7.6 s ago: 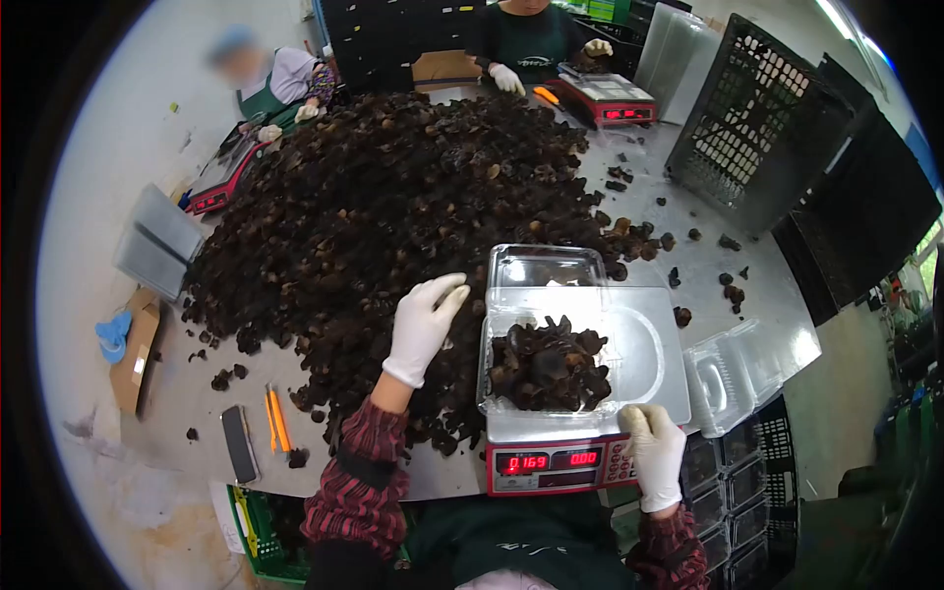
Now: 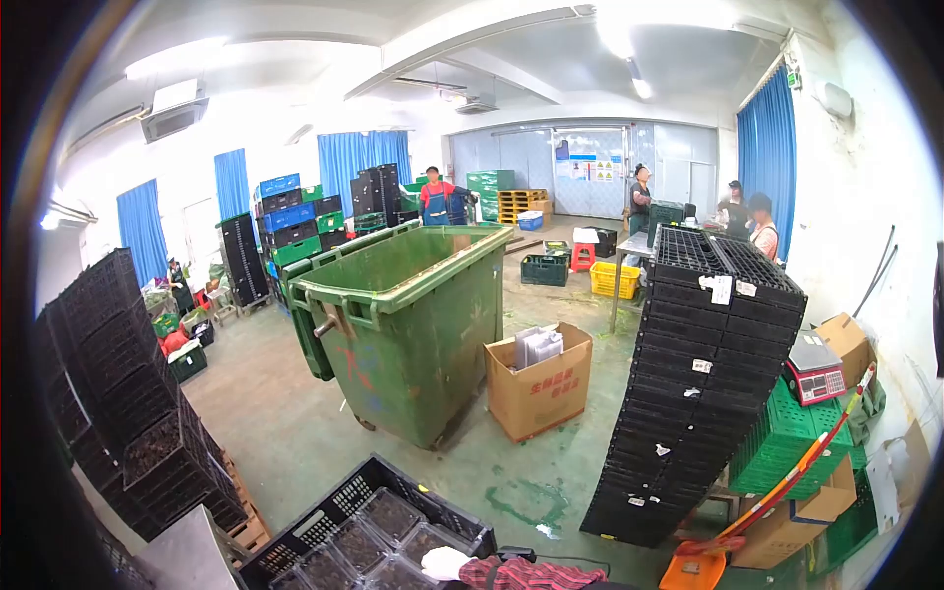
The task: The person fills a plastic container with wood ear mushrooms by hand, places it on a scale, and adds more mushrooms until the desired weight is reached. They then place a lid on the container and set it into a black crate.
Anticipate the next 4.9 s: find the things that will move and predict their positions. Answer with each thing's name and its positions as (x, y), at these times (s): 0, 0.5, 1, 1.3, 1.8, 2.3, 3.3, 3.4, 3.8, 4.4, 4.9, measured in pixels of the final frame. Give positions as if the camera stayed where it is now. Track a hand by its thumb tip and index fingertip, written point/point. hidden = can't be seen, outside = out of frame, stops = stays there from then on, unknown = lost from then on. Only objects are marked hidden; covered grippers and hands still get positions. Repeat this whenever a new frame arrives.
clear plastic clamshell container: hidden hidden (415, 558) outside hidden hidden hidden hidden hidden hidden hidden

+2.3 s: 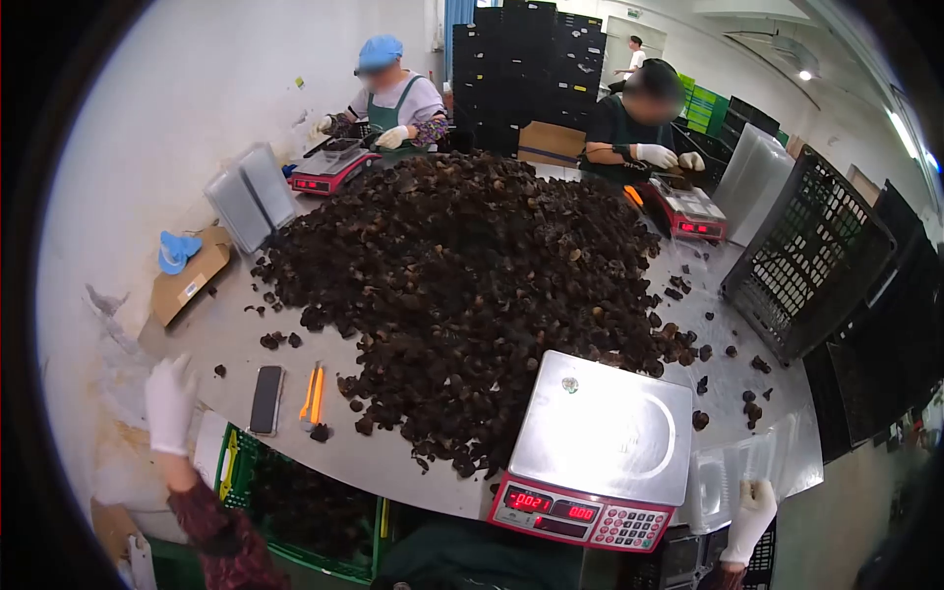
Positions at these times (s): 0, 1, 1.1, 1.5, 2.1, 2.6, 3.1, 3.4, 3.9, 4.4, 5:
clear plastic clamshell container: (749, 469) (635, 435) (631, 434) (602, 429) (597, 420) (597, 424) (597, 423) (598, 423) (595, 418) stops
handful of wood ear mushrooms: hidden hidden (490, 301) (445, 357) (599, 442) (579, 447) (579, 447) (579, 447) (579, 447) hidden hidden
handful of wood ear mushrooms: hidden hidden hidden hidden hidden hidden hidden (500, 364) (446, 348) (611, 453) (582, 454)
left hand: (190, 377)/(184, 355) (489, 304)/(496, 275) (486, 321)/(495, 309) (444, 367)/(449, 343) (571, 455)/(580, 442) (419, 398)/(430, 377) (481, 369)/(486, 349) (488, 376)/(494, 375) (445, 355)/(444, 351) (599, 464)/(610, 445) (462, 359)/(470, 349)
right hand: (743, 483)/(747, 489) (669, 487)/(683, 477) (661, 476)/(670, 467) (642, 458)/(655, 444) (631, 459)/(638, 451) (650, 464)/(650, 457) (646, 461)/(648, 455) (655, 461)/(655, 455) (648, 465)/(651, 458) (634, 459)/(642, 448) (643, 461)/(649, 452)

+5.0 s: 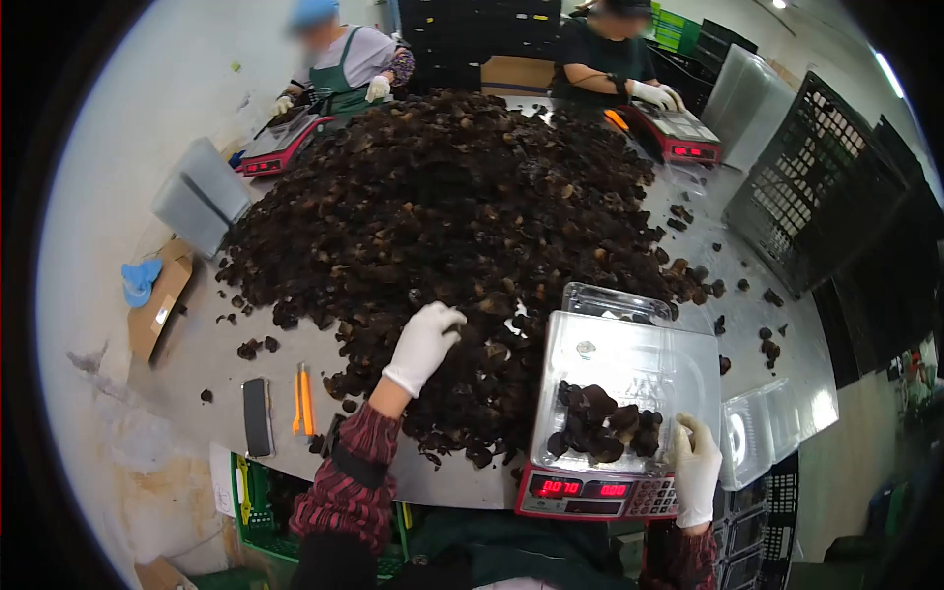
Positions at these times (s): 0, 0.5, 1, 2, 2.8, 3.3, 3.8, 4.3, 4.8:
handful of wood ear mushrooms: (456, 329) (520, 319) (635, 414) (629, 414) hidden hidden hidden hidden hidden
left hand: (456, 337)/(462, 323) (506, 325)/(528, 308) (623, 402)/(649, 383) (607, 446)/(638, 424) unknown

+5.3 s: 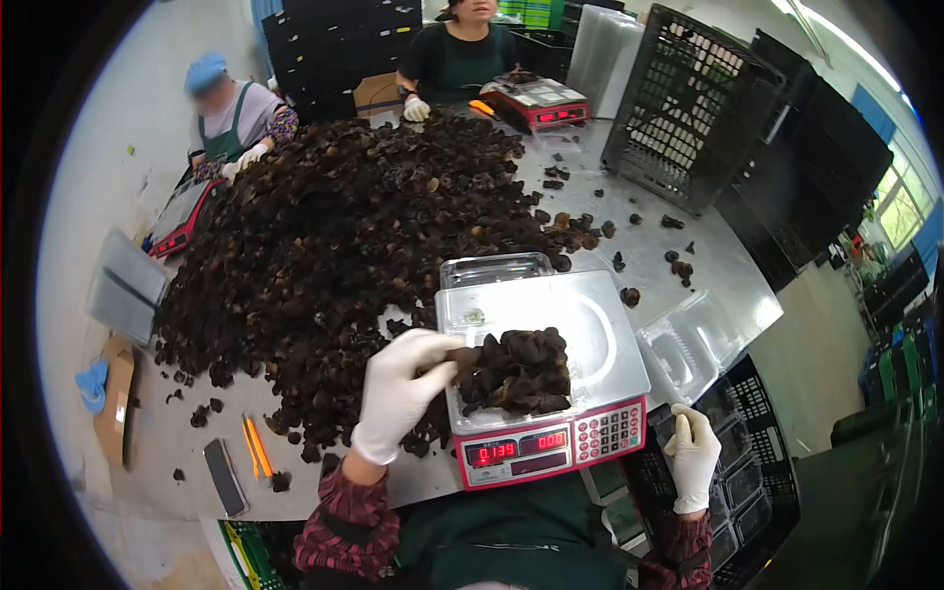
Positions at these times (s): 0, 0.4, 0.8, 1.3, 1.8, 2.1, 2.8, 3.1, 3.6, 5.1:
clear plastic clamshell container: (506, 342) (506, 342) (506, 342) (506, 342) (506, 342) (505, 341) (508, 334) (508, 334) (508, 334) (511, 361)
handful of wood ear mushrooms: hidden hidden (428, 396) (511, 361) (497, 359) hidden hidden hidden hidden hidden
left hand: (452, 371)/(460, 344) (422, 356)/(432, 337) (425, 399)/(425, 386) (520, 384)/(533, 361) (437, 350)/(443, 328) (544, 395)/(547, 373) (375, 347)/(376, 340) (380, 319)/(382, 305) (404, 322)/(409, 309) (463, 409)/(447, 377)
right hand: (679, 419)/(676, 412) (689, 428)/(685, 422) (624, 393)/(618, 386) (601, 389)/(601, 373) (595, 397)/(596, 376) (551, 373)/(568, 369) (625, 382)/(619, 380) (615, 385)/(610, 382) (613, 386)/(608, 383) (572, 387)/(572, 387)

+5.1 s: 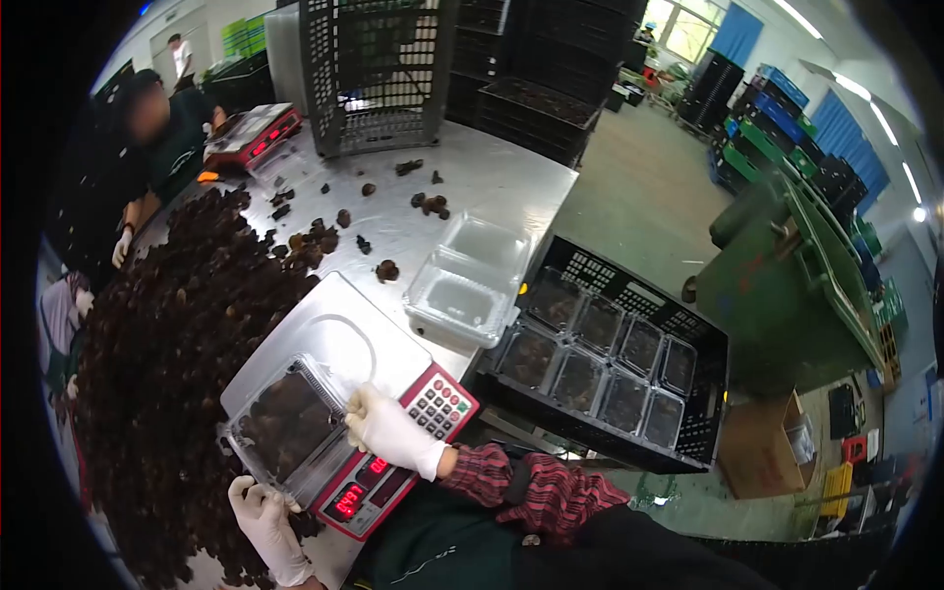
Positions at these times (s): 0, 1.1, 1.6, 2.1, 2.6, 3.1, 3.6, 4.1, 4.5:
clear plastic clamshell container: (469, 276) (469, 276) (391, 278) (293, 382) (319, 364) (300, 387) (292, 389) (295, 392) (287, 390)
handful of wood ear mushrooms: hidden hidden hidden (210, 476) (247, 506) (216, 448) (231, 465) stops
handful of wood ear mushrooms: hidden hidden hidden hidden hidden hidden (239, 493) (195, 469) (250, 432)
left hand: (280, 492)/(254, 474) (235, 533)/(219, 521) (225, 462)/(213, 447) (239, 487)/(236, 472) (275, 507)/(251, 490) (246, 445)/(233, 427) (255, 506)/(227, 471) (203, 488)/(195, 468) (266, 450)/(263, 426)
right hand: (343, 415)/(348, 413) (460, 325)/(464, 321) (401, 337)/(411, 336) (349, 397)/(350, 391) (385, 374)/(388, 361) (343, 381)/(348, 372) (346, 374)/(350, 366) (346, 390)/(348, 373) (338, 390)/(341, 369)

